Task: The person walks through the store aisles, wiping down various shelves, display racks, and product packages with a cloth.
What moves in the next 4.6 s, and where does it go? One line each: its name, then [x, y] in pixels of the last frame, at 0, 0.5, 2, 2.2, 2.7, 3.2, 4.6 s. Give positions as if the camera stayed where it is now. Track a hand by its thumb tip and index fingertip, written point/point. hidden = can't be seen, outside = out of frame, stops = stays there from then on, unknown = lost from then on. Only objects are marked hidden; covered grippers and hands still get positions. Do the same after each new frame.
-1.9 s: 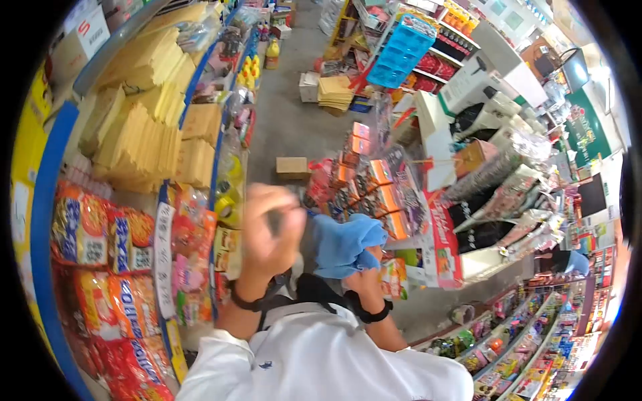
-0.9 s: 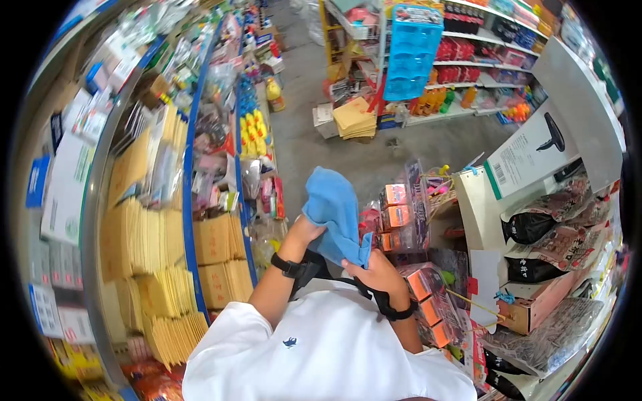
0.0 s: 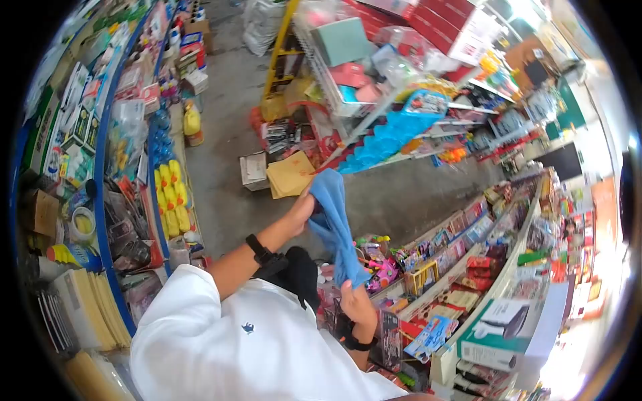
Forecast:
blue cleaning cloth: [335, 226] [352, 138] [302, 78] [302, 66] [299, 69] [285, 46] [278, 31]
left hand: [323, 192]/[330, 181] [342, 141]/[342, 132] [253, 35]/[265, 34] [276, 66]/[282, 66] [293, 75]/[300, 75] [275, 44]/[280, 43] [271, 22]/[279, 25]
right hand: [345, 277]/[336, 261] [362, 148]/[360, 146] [324, 73]/[321, 72] [323, 67]/[320, 64] [314, 61]/[311, 59] [288, 46]/[285, 50] [274, 34]/[272, 41]

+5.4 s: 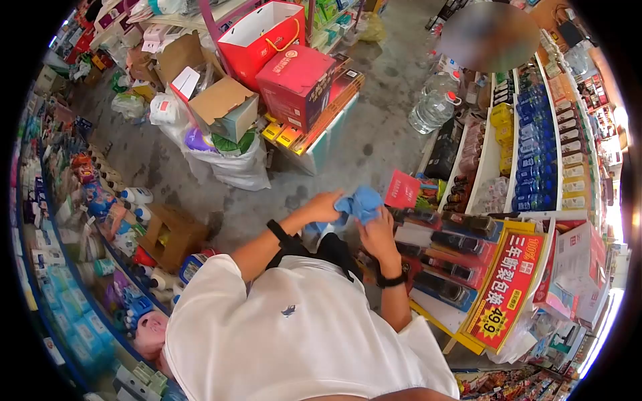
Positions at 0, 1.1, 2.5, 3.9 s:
blue cleaning cloth: [358, 206] [300, 61] [283, 86] [300, 67]
left hand: [341, 206]/[341, 190] [306, 77]/[295, 74] [314, 90]/[296, 85] [303, 81]/[287, 78]
right hand: [356, 213]/[361, 202] [306, 71]/[297, 56] [287, 86]/[272, 80] [308, 58]/[298, 48]

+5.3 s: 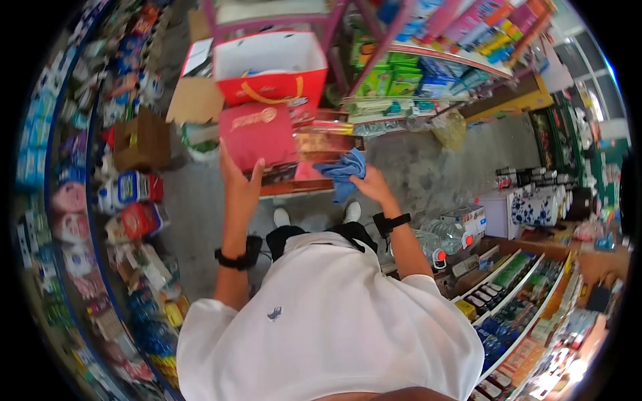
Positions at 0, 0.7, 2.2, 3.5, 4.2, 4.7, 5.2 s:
blue cleaning cloth: [343, 171] [484, 153] [486, 62] [489, 65] [486, 65] [503, 86] [488, 63]
dark red gift box: [259, 140] [268, 149] stops
small blue bottle: hidden [528, 69] [509, 53] [498, 46] stops
left hand: [266, 164]/[225, 142] [462, 141]/[456, 137] [492, 75]/[492, 67] [494, 80]/[492, 73] [494, 80]/[490, 70] [503, 101]/[504, 93] [489, 73]/[491, 62]
right hand: [345, 177]/[348, 163] [489, 165]/[490, 147] [498, 56]/[501, 55] [491, 53]/[499, 46] [503, 75]/[503, 72] [506, 96]/[511, 86] [491, 73]/[486, 59]

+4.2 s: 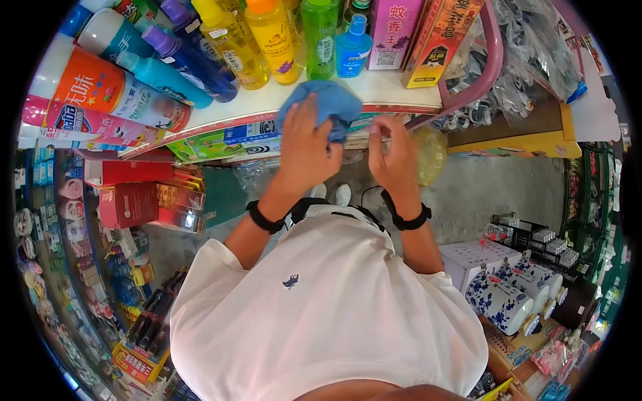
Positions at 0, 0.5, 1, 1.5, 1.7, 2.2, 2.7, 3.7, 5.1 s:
blue cleaning cloth: [323, 105] [408, 144] [302, 109] [372, 108] [376, 114] [303, 115] [359, 110] [496, 107] [444, 190]
left hand: [342, 140]/[338, 117] [400, 176]/[410, 157] [308, 132]/[303, 107] [375, 135]/[384, 112] [389, 137]/[395, 114] [307, 134]/[303, 111] [362, 130]/[364, 109] [495, 152]/[505, 112] [438, 187]/[445, 174]
right hand: [372, 128]/[375, 117] [403, 168]/[424, 147] [301, 136]/[306, 96] [378, 134]/[389, 116] [393, 136]/[394, 125] [311, 127]/[295, 120] [360, 147]/[353, 131] [481, 126]/[505, 96] [440, 206]/[446, 186]

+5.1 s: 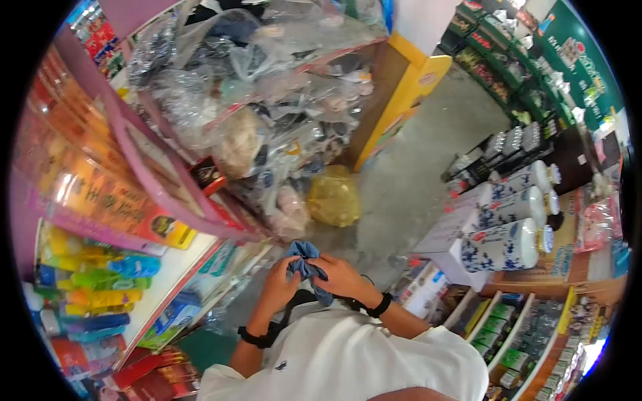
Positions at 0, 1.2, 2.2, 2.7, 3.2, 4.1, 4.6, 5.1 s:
blue cleaning cloth: [308, 267] [461, 105] [448, 62] [454, 54] [438, 57] [448, 61] [453, 60] [447, 64]
left hand: [298, 271]/[297, 254] [444, 93]/[438, 85] [453, 62]/[444, 47] [450, 52]/[445, 46] [440, 67]/[435, 60] [453, 66]/[447, 51] [455, 63]/[452, 50] [443, 49]/[436, 48]
right hand: [318, 279]/[309, 260] [477, 108]/[472, 104] [447, 77]/[447, 67] [457, 58]/[454, 50] [442, 62]/[436, 53] [450, 72]/[449, 63] [454, 70]/[453, 59] [447, 67]/[440, 59]

